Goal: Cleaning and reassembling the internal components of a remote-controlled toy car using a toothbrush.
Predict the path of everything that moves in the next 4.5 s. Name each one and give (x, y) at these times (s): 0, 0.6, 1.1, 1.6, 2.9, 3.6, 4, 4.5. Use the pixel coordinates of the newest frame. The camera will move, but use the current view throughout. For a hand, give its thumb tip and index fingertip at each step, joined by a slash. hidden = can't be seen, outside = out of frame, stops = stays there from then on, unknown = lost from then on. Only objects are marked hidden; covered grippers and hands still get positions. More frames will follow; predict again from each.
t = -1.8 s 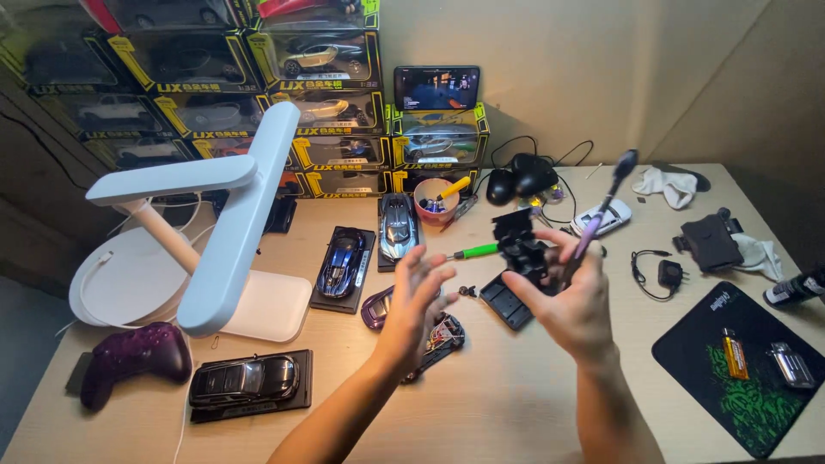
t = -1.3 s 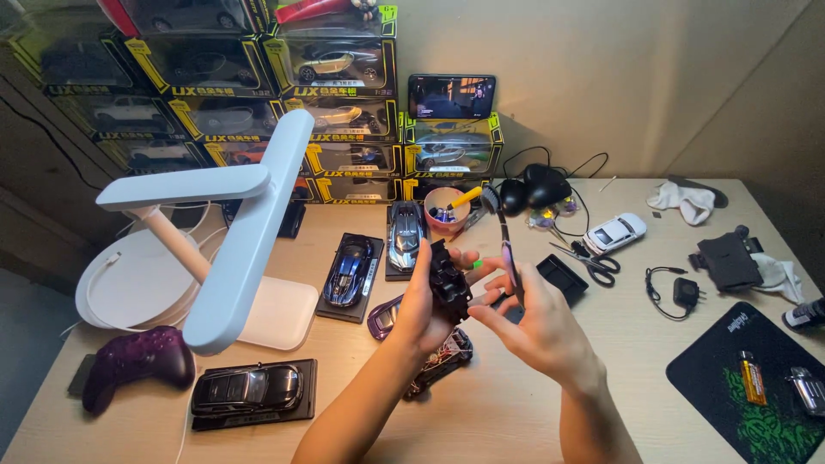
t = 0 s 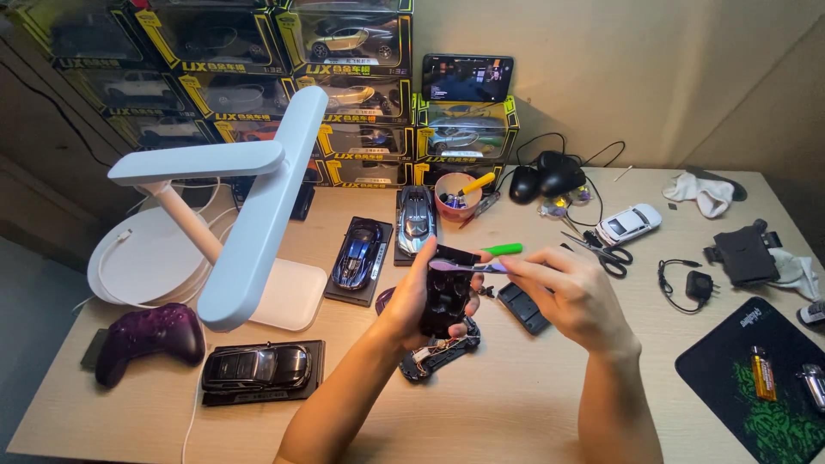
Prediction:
purple and black toothbrush: (496, 268) (503, 269) (516, 268) (510, 273) (511, 270) (507, 272) (516, 271) (520, 268)
right hand: (513, 268)/(505, 267) (522, 269)/(512, 268) (532, 270)/(521, 268) (531, 275)/(518, 271) (531, 273)/(520, 270) (527, 276)/(514, 272) (533, 274)/(520, 269) (535, 272)/(522, 268)

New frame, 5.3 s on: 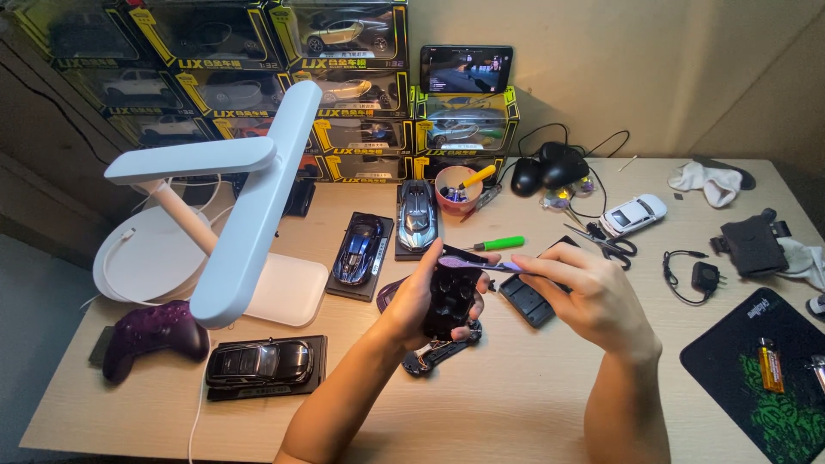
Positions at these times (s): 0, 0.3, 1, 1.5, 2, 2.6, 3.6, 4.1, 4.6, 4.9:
purple and black toothbrush: (507, 267) (509, 267) (507, 267) (513, 266) (515, 266) (506, 269) (523, 261) (510, 270) (521, 265) (518, 267)

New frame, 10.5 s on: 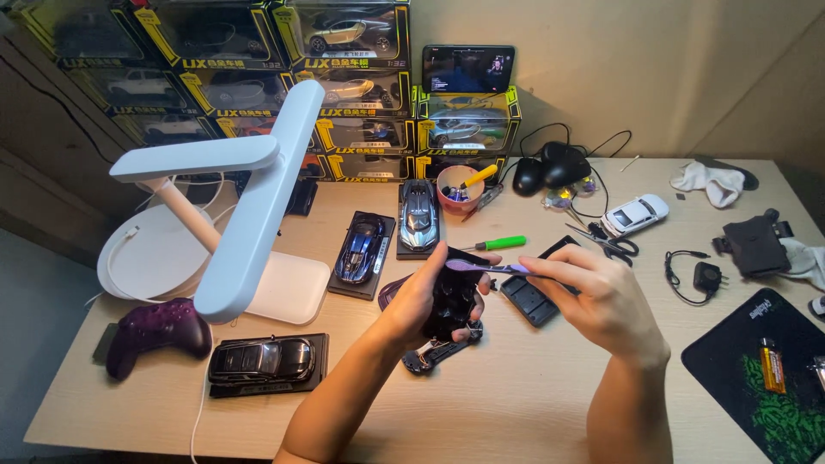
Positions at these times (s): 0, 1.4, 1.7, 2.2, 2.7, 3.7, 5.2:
black plastic toy car interior: (454, 294) (448, 293) (440, 289) (444, 290) (430, 273) (440, 271) (452, 281)
purple and black toothbrush: (516, 269) (520, 267) (527, 265) (531, 263) (532, 250) (515, 263) (527, 263)
left hand: (440, 239)/(496, 256) (435, 239)/(492, 254) (428, 236)/(486, 250) (431, 233)/(490, 265) (421, 234)/(467, 234) (470, 283)/(453, 234) (471, 303)/(459, 249)
right hand: (533, 273)/(519, 266) (537, 272)/(522, 265) (542, 272)/(528, 263) (543, 270)/(529, 263) (547, 261)/(535, 248) (533, 272)/(518, 263) (544, 276)/(531, 266)

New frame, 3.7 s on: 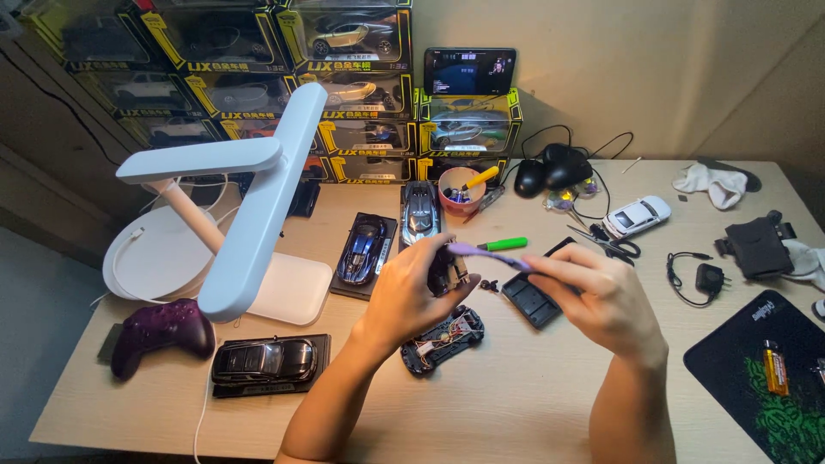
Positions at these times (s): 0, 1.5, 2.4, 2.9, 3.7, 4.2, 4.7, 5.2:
black plastic toy car interior: (443, 272) (456, 282) (455, 284) (457, 288) (460, 294) (461, 299) stops
purple and black toothbrush: (518, 264) (530, 264) (527, 294) (552, 299) (539, 310) (541, 288) (542, 276) (546, 276)
left hand: (473, 284)/(457, 235) (473, 304)/(462, 250) (480, 300)/(462, 255) (482, 308)/(463, 258) (480, 317)/(466, 261) (481, 321)/(470, 260) stops
right hand: (536, 274)/(521, 265) (547, 278)/(533, 267) (548, 302)/(536, 276) (564, 309)/(549, 280) (558, 316)/(543, 287) (559, 303)/(548, 277) stops

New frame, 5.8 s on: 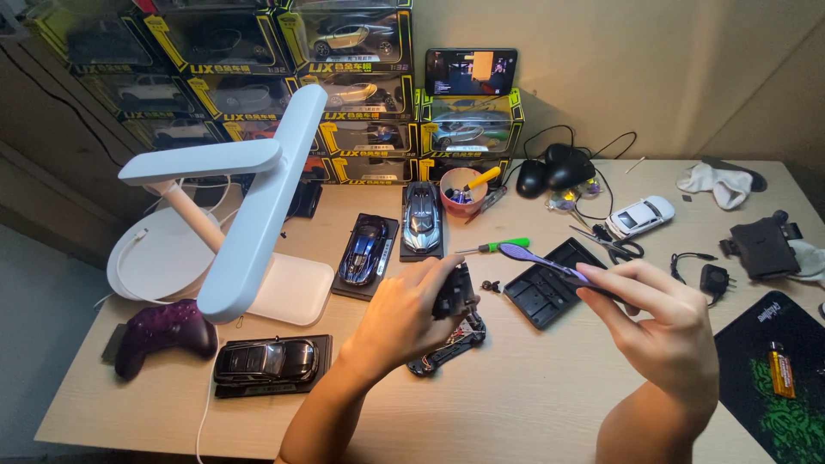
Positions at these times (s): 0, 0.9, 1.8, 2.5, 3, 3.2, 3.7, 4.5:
black plastic toy car interior: (454, 291) (437, 270) (504, 394) (489, 387) (492, 383) (492, 383) (492, 383) (492, 392)
purple and black toothbrush: (574, 273) (509, 276) (639, 268) (610, 281) (614, 289) (608, 336) (587, 350) (581, 350)
left hand: (472, 307)/(462, 257) (415, 217)/(474, 231) (521, 369)/(513, 362) (509, 361)/(501, 355) (511, 331)/(499, 314) (473, 307)/(459, 292) (454, 357)/(449, 319) (452, 366)/(442, 323)
right hand: (584, 290)/(586, 264) (532, 276)/(520, 268) (647, 291)/(648, 266) (628, 312)/(616, 278) (632, 324)/(619, 292) (628, 353)/(614, 333) (600, 369)/(590, 348) (482, 439)/(479, 360)

